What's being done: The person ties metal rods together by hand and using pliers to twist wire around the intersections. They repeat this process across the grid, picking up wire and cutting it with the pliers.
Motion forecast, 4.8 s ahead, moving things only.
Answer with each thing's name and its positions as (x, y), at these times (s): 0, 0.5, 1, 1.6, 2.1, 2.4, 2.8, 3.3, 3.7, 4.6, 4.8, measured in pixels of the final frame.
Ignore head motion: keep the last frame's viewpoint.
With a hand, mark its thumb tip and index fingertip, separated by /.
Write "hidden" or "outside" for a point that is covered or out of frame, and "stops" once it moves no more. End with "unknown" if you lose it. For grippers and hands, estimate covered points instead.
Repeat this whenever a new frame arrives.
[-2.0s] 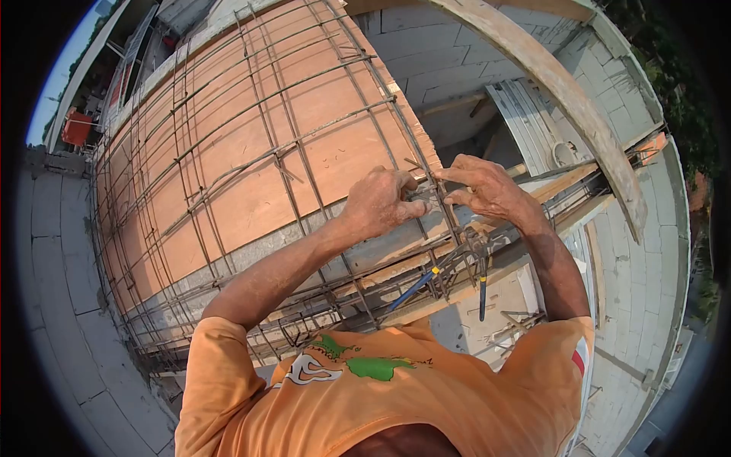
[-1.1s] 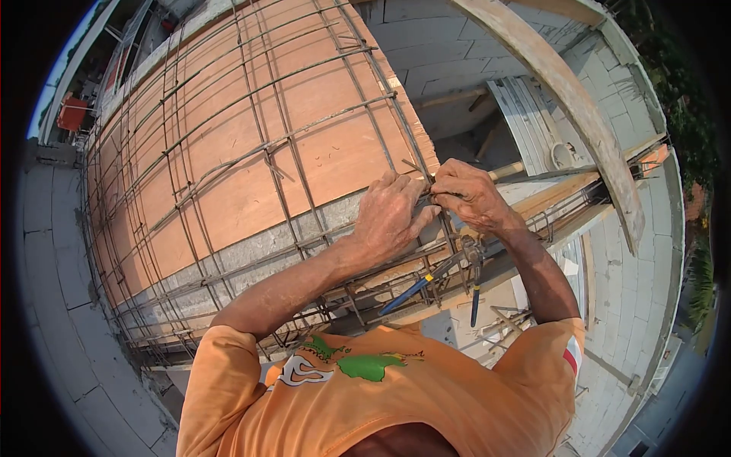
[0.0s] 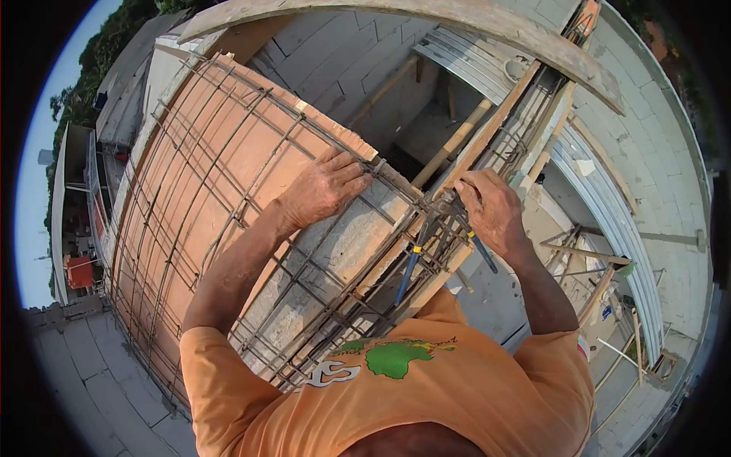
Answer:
pliers with blue and yellow handles: (443, 226) (437, 222) (443, 208) (431, 209) (407, 192) (396, 191) (385, 191) (381, 191) (387, 197) (405, 194) (397, 204)
left hand: (357, 184)/(367, 177) (351, 181)/(366, 171) (347, 183)/(368, 165) (424, 236)/(435, 242) (400, 214)/(429, 219) (394, 209)/(421, 211) (391, 208)/(415, 205) (403, 201)/(415, 194) (396, 199)/(419, 196) (396, 159)/(405, 183) (371, 171)/(396, 185)
right hand: (457, 186)/(464, 175) (449, 223)/(458, 221) (454, 211)/(459, 218) (420, 211)/(439, 211) (406, 187)/(407, 176) (387, 183)/(394, 173) (387, 189)/(386, 174) (392, 212)/(375, 180) (446, 230)/(410, 191) (465, 241)/(449, 196) (434, 242)/(440, 246)

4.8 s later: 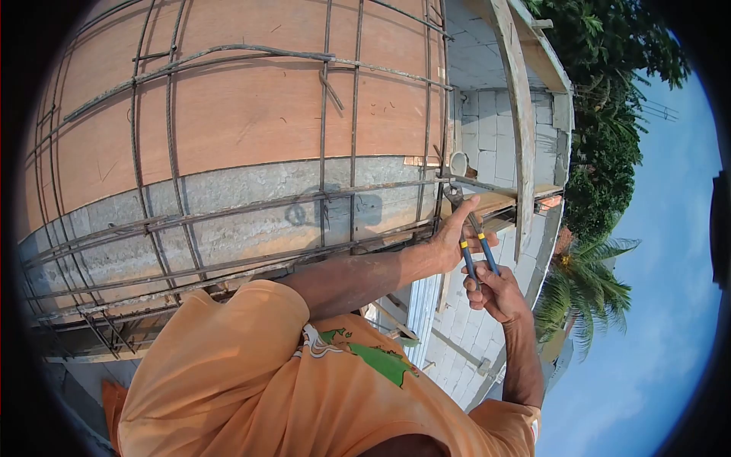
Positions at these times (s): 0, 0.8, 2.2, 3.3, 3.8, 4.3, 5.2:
right hand: (478, 268)/(470, 270) (481, 259)/(465, 266) (492, 257)/(479, 268) (475, 275)/(496, 249) (480, 262)/(473, 272) (472, 280)/(497, 257) (473, 267)/(478, 267)

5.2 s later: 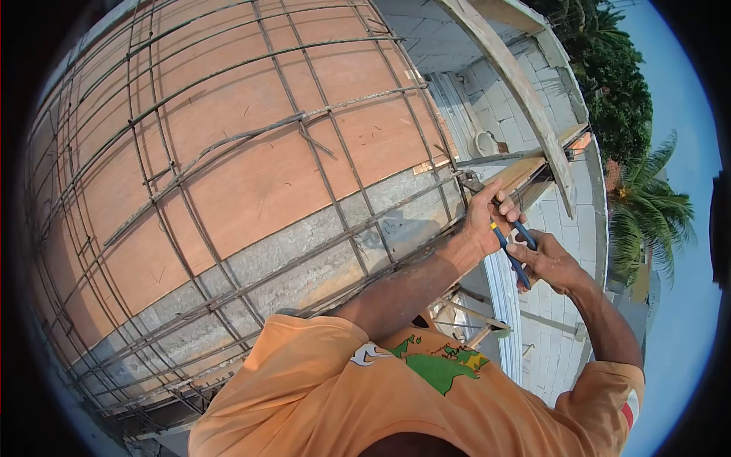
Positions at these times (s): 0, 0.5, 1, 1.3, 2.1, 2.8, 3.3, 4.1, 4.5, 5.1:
pliers with blue and yellow handles: (496, 215) (498, 215) (500, 212) (504, 211) (503, 212) (504, 231) (485, 223) (454, 217) (461, 220) (461, 232)
left hand: (496, 173)/(498, 195) (492, 176)/(505, 195) (489, 173)/(501, 191) (492, 172)/(508, 188) (499, 191)/(511, 200) (500, 175)/(508, 181) (409, 184)/(387, 150) (400, 192)/(373, 147) (386, 225)/(358, 177) (364, 252)/(327, 207)
right hand: (511, 246)/(519, 244) (520, 251)/(508, 252) (521, 256)/(532, 218) (530, 230)/(524, 242) (520, 258)/(503, 241) (497, 284)/(501, 269) (473, 264)/(476, 252) (446, 257)/(451, 251) stops

